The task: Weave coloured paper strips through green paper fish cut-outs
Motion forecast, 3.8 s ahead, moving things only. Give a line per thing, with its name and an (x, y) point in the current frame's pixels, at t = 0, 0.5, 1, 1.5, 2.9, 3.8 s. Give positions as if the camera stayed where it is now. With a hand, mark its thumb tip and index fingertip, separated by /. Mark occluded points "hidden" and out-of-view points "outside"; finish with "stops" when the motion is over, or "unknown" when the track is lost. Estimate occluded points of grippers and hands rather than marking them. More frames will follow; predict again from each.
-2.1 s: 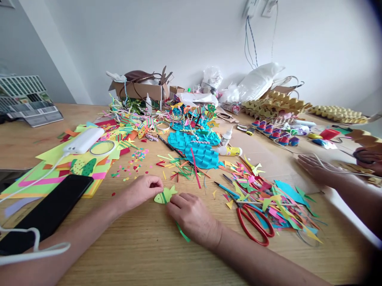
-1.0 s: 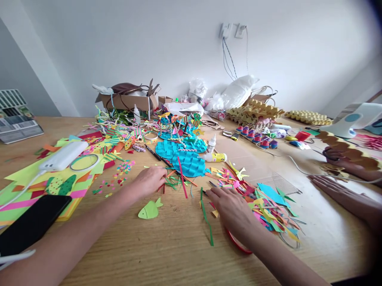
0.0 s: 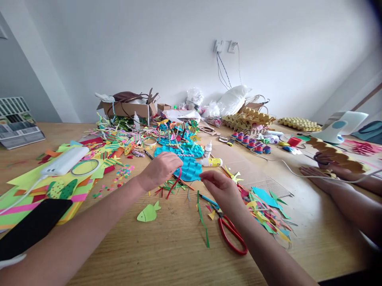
red paper strip: (175, 184) (163, 221) (186, 241) (174, 243) (163, 255) (160, 249)
left hand: (179, 166)/(181, 169) (172, 185)/(173, 191) (155, 188)/(151, 200) (159, 195)/(156, 206) (148, 207)/(146, 211) (144, 206)/(144, 211)
right hand: (203, 181)/(198, 177) (176, 193)/(169, 189) (179, 201)/(170, 200) (164, 219)/(160, 218) (152, 231)/(155, 236) (152, 234)/(155, 236)

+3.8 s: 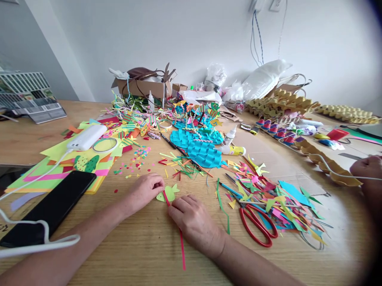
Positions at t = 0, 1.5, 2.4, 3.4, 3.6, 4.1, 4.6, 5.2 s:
left hand: (162, 187)/(162, 192) (161, 187)/(161, 192) (161, 187)/(160, 192) (160, 184)/(164, 189) (159, 181)/(164, 185) (162, 222)/(175, 215) (165, 223)/(175, 217) (165, 225)/(175, 217)
right hand: (171, 213)/(174, 216) (170, 214)/(172, 217) (170, 214)/(172, 216) (181, 231)/(176, 232) (196, 219)/(181, 221) (176, 195)/(166, 199) (171, 195)/(165, 199) (168, 188)/(163, 190)

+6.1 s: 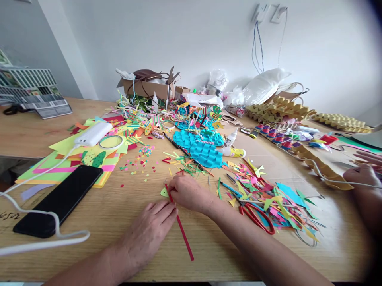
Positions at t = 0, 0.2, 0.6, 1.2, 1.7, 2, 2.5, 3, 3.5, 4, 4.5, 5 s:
light green paper fish cut-out: (165, 191) (165, 191) (165, 191) (171, 191) (170, 191) (174, 196) (175, 200) stops
green paper strip: (220, 192) (220, 192) (220, 192) (220, 192) (220, 192) (220, 192) (220, 192) (225, 203) (247, 224) (209, 203) (199, 205) (223, 243)
red paper strip: (179, 222) (179, 221) (179, 221) (178, 222) (173, 226) (180, 233) (181, 239) stops
left hand: (169, 219)/(178, 211) (168, 218)/(178, 212) (155, 211)/(170, 200) (155, 197)/(159, 188) (158, 192)/(160, 184) (165, 199)/(167, 192) (163, 198)/(167, 194) (177, 190)/(179, 187) (204, 218)/(203, 191) (198, 201)/(195, 196) (195, 192)/(189, 192) (206, 209)/(200, 211)
right hand: (176, 193)/(169, 197) (177, 195)/(171, 199) (188, 183)/(182, 184) (183, 183)/(178, 183) (184, 184)/(179, 184) (188, 188)/(183, 189) (224, 182)/(220, 184) (228, 204)/(220, 207) (225, 207)/(222, 208) (222, 204)/(219, 203) (252, 199)/(247, 200) (217, 226)/(203, 222)

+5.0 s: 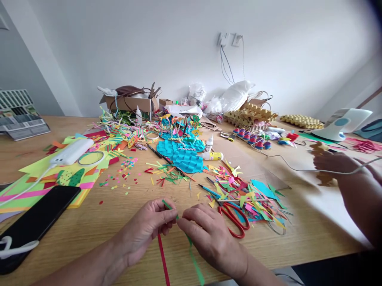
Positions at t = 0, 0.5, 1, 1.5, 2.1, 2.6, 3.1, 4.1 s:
green paper strip: (189, 241) (182, 240) (168, 235) stops
left hand: (179, 213)/(174, 215) (168, 200)/(162, 205) (159, 199)/(155, 203) (155, 198)/(153, 204) stops
right hand: (186, 227)/(176, 226) (179, 221)/(172, 224) (167, 222)/(164, 229) (165, 223)/(161, 229) stops

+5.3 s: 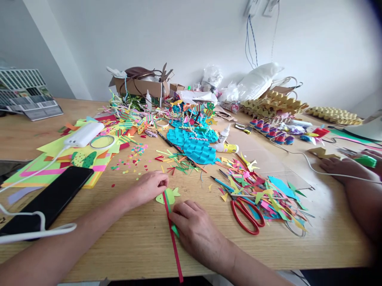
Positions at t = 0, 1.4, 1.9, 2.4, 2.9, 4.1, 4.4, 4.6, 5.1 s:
left hand: (162, 186)/(164, 190) (164, 227)/(175, 222) (166, 234)/(174, 222) (167, 238)/(174, 225) (167, 239)/(175, 225) (157, 215)/(170, 216) (170, 262)/(176, 258) outside/(186, 270) (185, 272)/(182, 282)
right hand: (176, 222)/(171, 225) (172, 200)/(168, 205) (169, 189)/(166, 193) (170, 197)/(167, 202) (169, 194)/(166, 199) (183, 241)/(181, 250) (190, 237)/(186, 247) (190, 236)/(186, 246) (196, 230)/(180, 237)

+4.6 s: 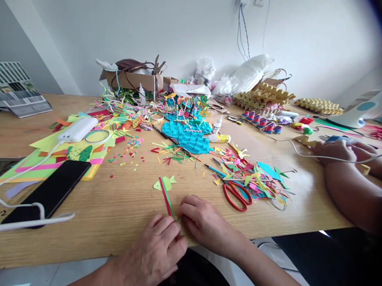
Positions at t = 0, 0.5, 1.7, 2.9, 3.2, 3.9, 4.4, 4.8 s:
red paper strip: (169, 213) (169, 213) (169, 193) (181, 193) (181, 192) (198, 182) (189, 211) (184, 202)
left hand: (180, 257)/(183, 243) (182, 244)/(180, 252) (170, 178)/(173, 182) (157, 194)/(165, 190) (158, 195)/(165, 192) (155, 194)/(165, 192) (174, 182)/(172, 193) (174, 177)/(175, 178)
right hand: (186, 215)/(182, 224) (191, 209)/(177, 216) (169, 199)/(168, 203) (175, 196)/(171, 198) (175, 196)/(170, 197) (190, 182)/(189, 186) (184, 202)/(175, 202) (183, 197)/(174, 197)

